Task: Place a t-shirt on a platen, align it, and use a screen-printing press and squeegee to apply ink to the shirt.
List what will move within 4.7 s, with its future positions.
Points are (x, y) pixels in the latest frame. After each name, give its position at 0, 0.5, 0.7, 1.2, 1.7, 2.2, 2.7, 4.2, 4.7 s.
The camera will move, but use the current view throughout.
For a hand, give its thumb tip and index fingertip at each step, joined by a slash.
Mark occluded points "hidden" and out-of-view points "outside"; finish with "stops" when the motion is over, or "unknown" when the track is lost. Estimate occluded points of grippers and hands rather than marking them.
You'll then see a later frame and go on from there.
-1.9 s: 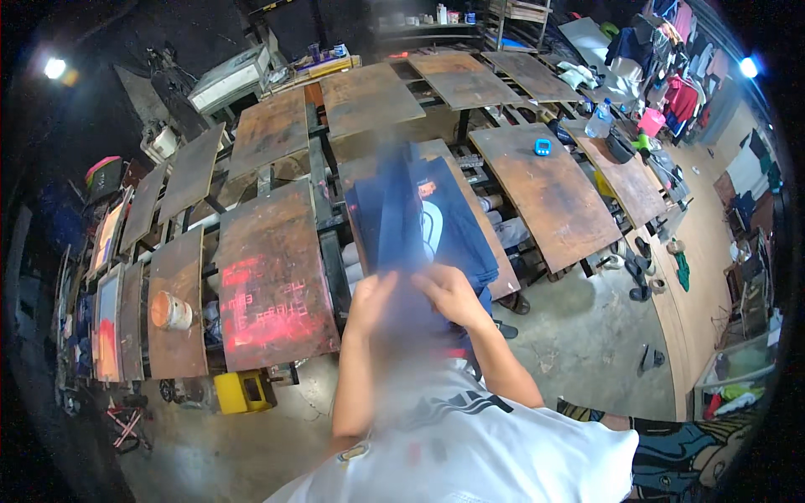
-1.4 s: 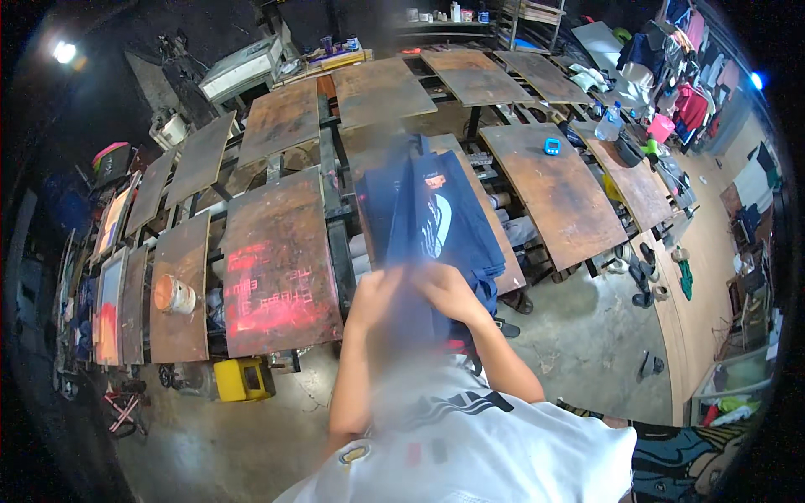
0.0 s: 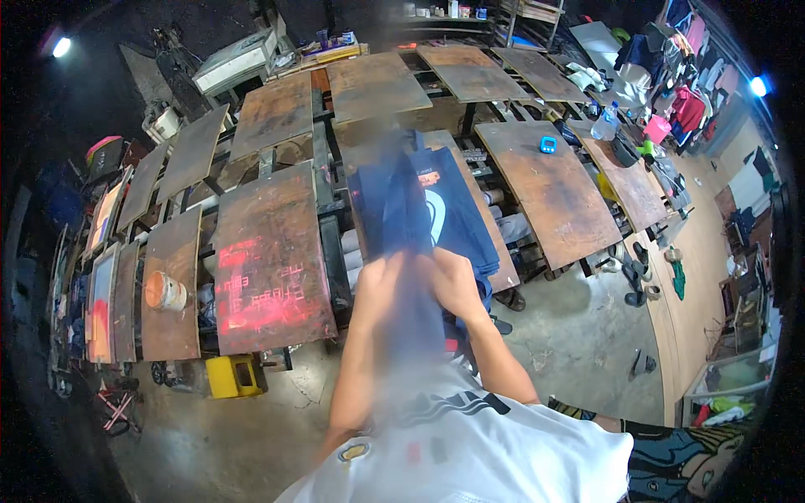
navy tote bag with white teardrop logo: (406, 239) (408, 242) (403, 243) (406, 248) (404, 250) (406, 252) (405, 261) (398, 271) (401, 270)
left hand: (400, 253)/(404, 276) (412, 273)/(404, 288) (401, 253)/(403, 262) (402, 262)/(408, 273) (396, 248)/(397, 270) (412, 267)/(407, 284) (394, 243)/(391, 254) (394, 252)/(389, 269) (402, 253)/(394, 265)
right hand: (423, 259)/(431, 270) (418, 264)/(434, 271) (418, 260)/(424, 264) (419, 265)/(436, 278) (413, 252)/(427, 263) (420, 244)/(434, 254) (418, 246)/(435, 258) (415, 263)/(436, 273) (414, 258)/(423, 257)

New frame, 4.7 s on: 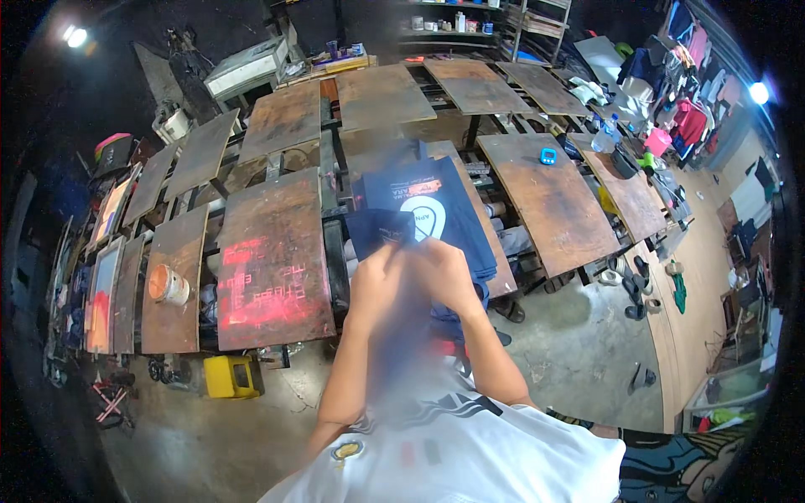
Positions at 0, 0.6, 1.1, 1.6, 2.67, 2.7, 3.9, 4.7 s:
navy tote bag with white teardrop logo: (400, 267) (398, 261) (396, 267) (386, 258) (441, 246) (443, 245) (464, 242) (406, 272)
left hand: (401, 250)/(393, 263) (399, 257)/(395, 262) (384, 254)/(381, 246) (382, 256)/(368, 254) (481, 280)/(475, 257) (480, 275)/(476, 256) (367, 199)/(371, 207) (349, 336)/(341, 323)
right hand: (412, 255)/(421, 255) (411, 249)/(417, 247) (416, 249)/(408, 246) (394, 267)/(406, 270) (474, 237)/(472, 237) (478, 236)/(475, 234) (529, 201)/(526, 197) (464, 188)/(463, 184)

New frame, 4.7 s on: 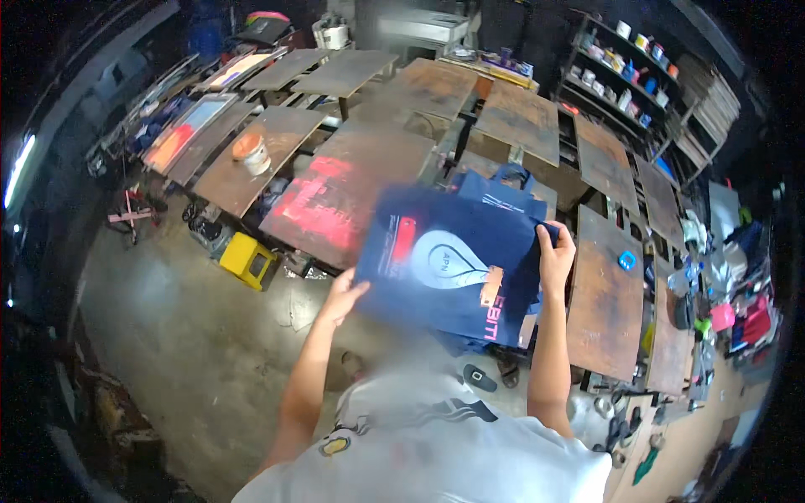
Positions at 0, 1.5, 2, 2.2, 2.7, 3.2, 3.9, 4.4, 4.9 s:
navy tote bag with white teardrop logo: (449, 264) (328, 213) (333, 216) (336, 215) (326, 210) (334, 214) (303, 165) (306, 182) (316, 194)
left hand: (369, 284)/(370, 270) (277, 230)/(274, 220) (278, 237)/(275, 235) (281, 238)/(276, 237) (269, 232)/(265, 233) (304, 247)/(309, 236) (299, 223)/(298, 217) (310, 234)/(308, 229) (267, 274)/(284, 273)
right hand: (539, 228)/(541, 225) (394, 214)/(402, 211) (370, 273)/(378, 269) (374, 273)/(381, 270) (370, 266)/(374, 261) (399, 215)/(431, 221) (321, 188)/(336, 178) (321, 245)/(331, 226) (362, 228)/(360, 223)

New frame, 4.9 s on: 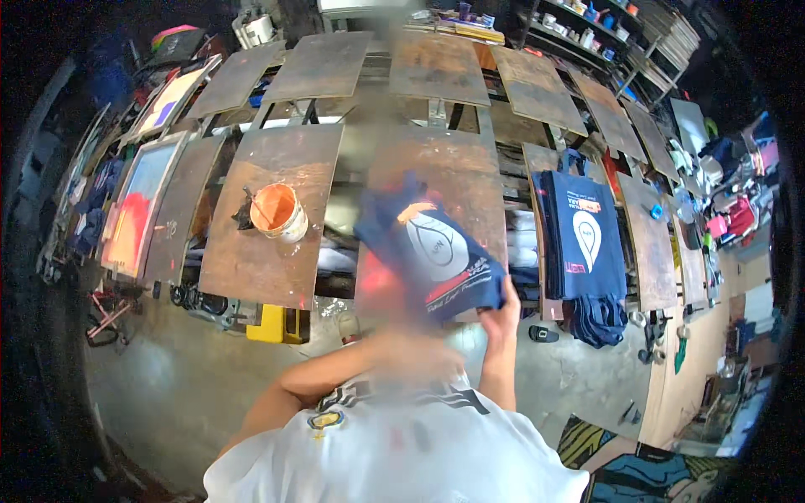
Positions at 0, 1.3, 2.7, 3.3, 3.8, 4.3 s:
navy tote bag with white teardrop logo: (434, 251) (453, 191) (426, 182) (416, 245) (411, 258) (411, 256)
left hand: (446, 378)/(458, 365) (358, 165)/(347, 161) (340, 214)/(333, 211) (349, 287)/(347, 289) (343, 303)/(340, 309) (339, 303)/(335, 308)
right hand: (509, 276)/(493, 267) (527, 236)/(529, 228) (506, 234)/(508, 231) (485, 290)/(490, 287) (482, 299)/(487, 297) (479, 300)/(485, 301)

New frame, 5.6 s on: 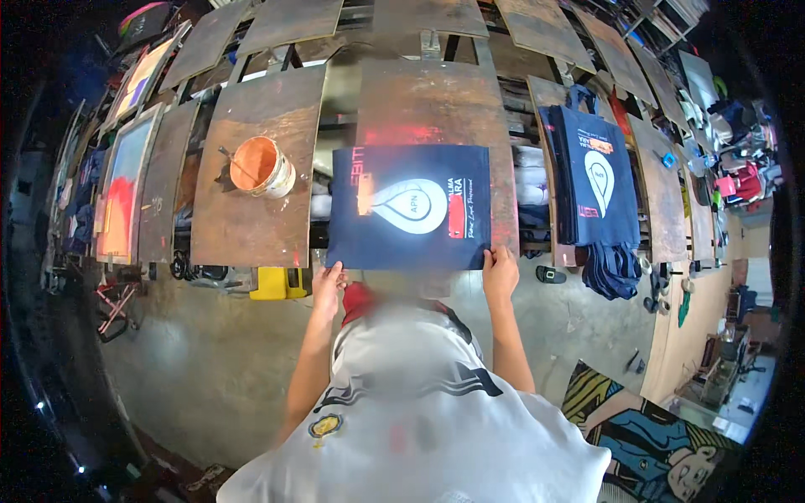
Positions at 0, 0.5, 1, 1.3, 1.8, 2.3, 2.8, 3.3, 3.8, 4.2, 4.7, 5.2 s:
left hand: (339, 263)/(337, 266) (348, 268)/(348, 270) (355, 271)/(349, 268) (356, 285)/(358, 284) (349, 278)/(352, 281) (370, 256)/(347, 230) (358, 240)/(346, 225) (357, 238)/(344, 223) (380, 230)/(360, 208) (416, 235)/(406, 205) (456, 227)/(452, 192) (429, 243)/(432, 198)
right hand: (488, 250)/(494, 253) (494, 251)/(500, 251) (379, 237)/(392, 212) (378, 244)/(398, 215) (371, 246)/(393, 216) (463, 229)/(487, 207) (457, 242)/(487, 221) (452, 246)/(484, 224) (452, 247)/(483, 224) (450, 250)/(482, 221) (455, 227)/(470, 200) (457, 267)/(473, 202)

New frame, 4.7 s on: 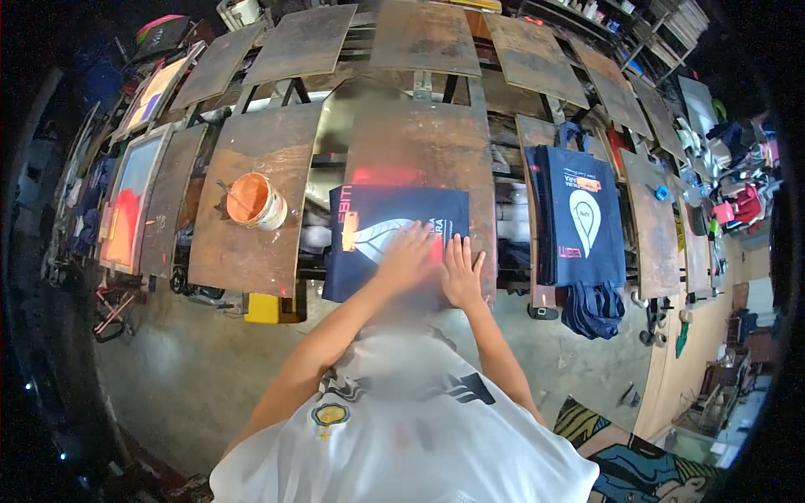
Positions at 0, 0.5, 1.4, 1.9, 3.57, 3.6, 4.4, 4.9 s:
left hand: (435, 267)/(433, 234) (409, 281)/(414, 239) (362, 287)/(351, 246) (412, 300)/(404, 259) (405, 244)/(398, 215) (416, 237)/(413, 208) unknown
right hand: (436, 267)/(452, 242) (436, 306)/(455, 243) (438, 312)/(455, 242) (438, 312)/(456, 244) (435, 307)/(453, 249) (434, 306)/(452, 248) (462, 209)/(462, 201) (451, 216)/(455, 217)

